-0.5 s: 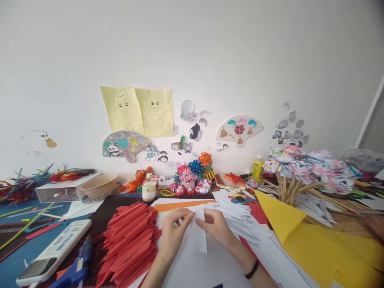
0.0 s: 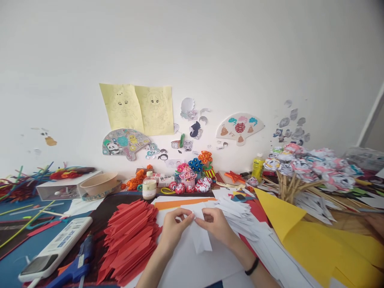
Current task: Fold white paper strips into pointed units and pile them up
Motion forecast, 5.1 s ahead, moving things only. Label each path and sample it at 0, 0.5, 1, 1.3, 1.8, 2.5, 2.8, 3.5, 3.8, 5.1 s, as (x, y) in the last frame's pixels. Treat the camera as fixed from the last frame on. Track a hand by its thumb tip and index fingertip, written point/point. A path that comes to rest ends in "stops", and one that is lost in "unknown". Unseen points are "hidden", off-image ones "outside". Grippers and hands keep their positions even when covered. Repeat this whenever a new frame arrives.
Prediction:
folded white paper strip: (201, 231) (201, 234) (202, 234) (202, 234) (203, 235) (202, 237) (205, 235) (197, 221) (197, 202) (196, 200)
left hand: (195, 214)/(193, 216) (195, 215)/(193, 217) (194, 215)/(192, 217) (195, 216)/(192, 218) (193, 213)/(193, 217) (192, 214)/(191, 222) (192, 215)/(191, 225) (194, 216)/(192, 219) (193, 211)/(188, 215) (193, 213)/(189, 201)
right hand: (196, 219)/(212, 221) (195, 222)/(211, 222) (196, 223)/(213, 222) (195, 222)/(212, 222) (197, 220)/(212, 220) (196, 223)/(211, 222) (198, 219)/(212, 219) (200, 215)/(205, 214) (200, 210)/(201, 200) (198, 213)/(197, 215)

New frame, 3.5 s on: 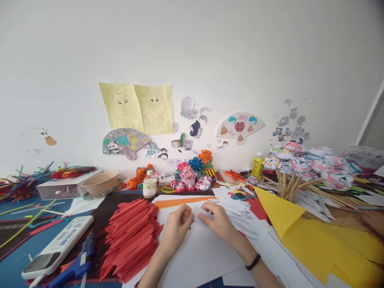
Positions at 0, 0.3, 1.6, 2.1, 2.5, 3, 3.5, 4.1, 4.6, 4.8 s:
folded white paper strip: (197, 218) (198, 200) (196, 198) (200, 198) stops
left hand: (194, 213)/(192, 216) (193, 208)/(189, 213) (193, 210)/(189, 199) (195, 210)/(192, 216) (194, 210)/(193, 216) (195, 211)/(193, 217) (192, 210)/(193, 216) (192, 209)/(192, 215) (197, 212)/(197, 222) (197, 213)/(197, 222)
right hand: (201, 213)/(205, 212) (200, 208)/(201, 198) (198, 210)/(197, 212) (198, 213)/(194, 211) (198, 210)/(195, 210) (199, 211)/(197, 213) (197, 213)/(195, 213) (197, 213)/(195, 214) stops

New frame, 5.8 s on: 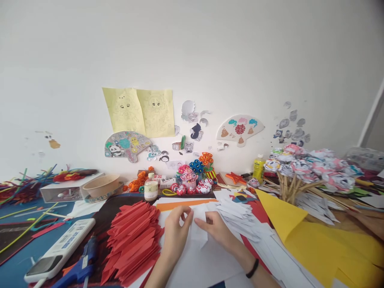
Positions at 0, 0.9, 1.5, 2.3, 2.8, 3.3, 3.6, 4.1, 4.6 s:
folded white paper strip: (199, 229) (201, 229) (202, 231) (202, 233) stops

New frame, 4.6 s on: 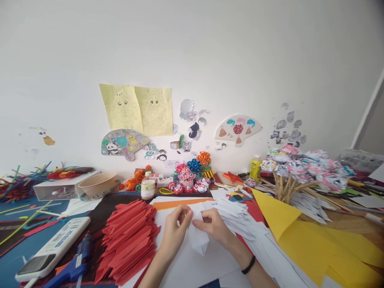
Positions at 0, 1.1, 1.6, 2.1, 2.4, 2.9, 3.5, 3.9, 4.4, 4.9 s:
folded white paper strip: (199, 234) (202, 230) (195, 201) (197, 203) (196, 203) (198, 204) (195, 201) (197, 203) stops
right hand: (193, 221)/(210, 224) (194, 220)/(207, 225) (197, 211)/(195, 208) (199, 211)/(199, 216) (199, 208)/(201, 216) (200, 210)/(204, 217) (198, 212)/(197, 216) (196, 218)/(192, 213) (195, 216)/(193, 215) (196, 214)/(195, 218)

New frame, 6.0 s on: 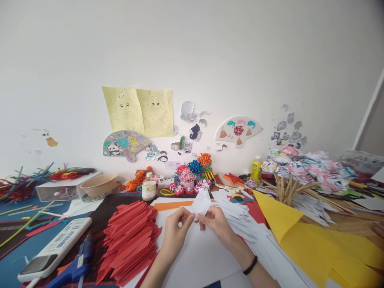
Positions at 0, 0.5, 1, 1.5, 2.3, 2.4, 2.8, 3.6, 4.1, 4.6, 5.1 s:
folded white paper strip: (200, 205) (200, 207) (202, 205) (200, 207) (195, 216) (194, 218) (196, 228) (199, 228) (200, 231) (201, 233) (200, 235)
left hand: (194, 214)/(193, 223) (191, 211)/(191, 219) (197, 216)/(194, 226) (193, 214)/(192, 222) (187, 213)/(185, 219) (188, 215)/(186, 219) (188, 226)/(186, 228) (188, 228)/(193, 226) (189, 229)/(194, 227) (192, 228)/(197, 230) (194, 233)/(191, 237)
right hand: (198, 214)/(197, 219) (196, 216)/(195, 221) (198, 213)/(200, 221) (196, 215)/(197, 221) (200, 215)/(206, 221) (200, 217)/(206, 222) (202, 223)/(204, 225) (209, 230)/(205, 225) (208, 228)/(204, 227) (208, 227)/(204, 231) (207, 229)/(207, 235)

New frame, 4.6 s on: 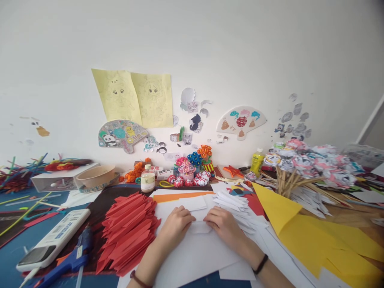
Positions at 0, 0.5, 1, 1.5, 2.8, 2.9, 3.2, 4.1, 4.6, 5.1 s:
folded white paper strip: (200, 226) (199, 228) (200, 230) (199, 229) (200, 230) (200, 227) (205, 211) (202, 228) (203, 230) (202, 231)
left hand: (191, 221)/(196, 222) (193, 226)/(190, 229) (194, 226)/(190, 230) (189, 227)/(190, 231) (193, 217)/(192, 219) (192, 213)/(192, 214) (204, 222)/(199, 218) (193, 228)/(196, 225) (193, 226)/(197, 227) (197, 228)/(199, 228)
right hand: (208, 220)/(204, 224) (207, 222)/(206, 228) (207, 223)/(208, 229) (206, 223)/(209, 231) (205, 226)/(206, 231) (204, 225)/(205, 228) (208, 215)/(207, 214) (210, 228)/(210, 225) (210, 227)/(211, 228) (210, 229)/(212, 230)

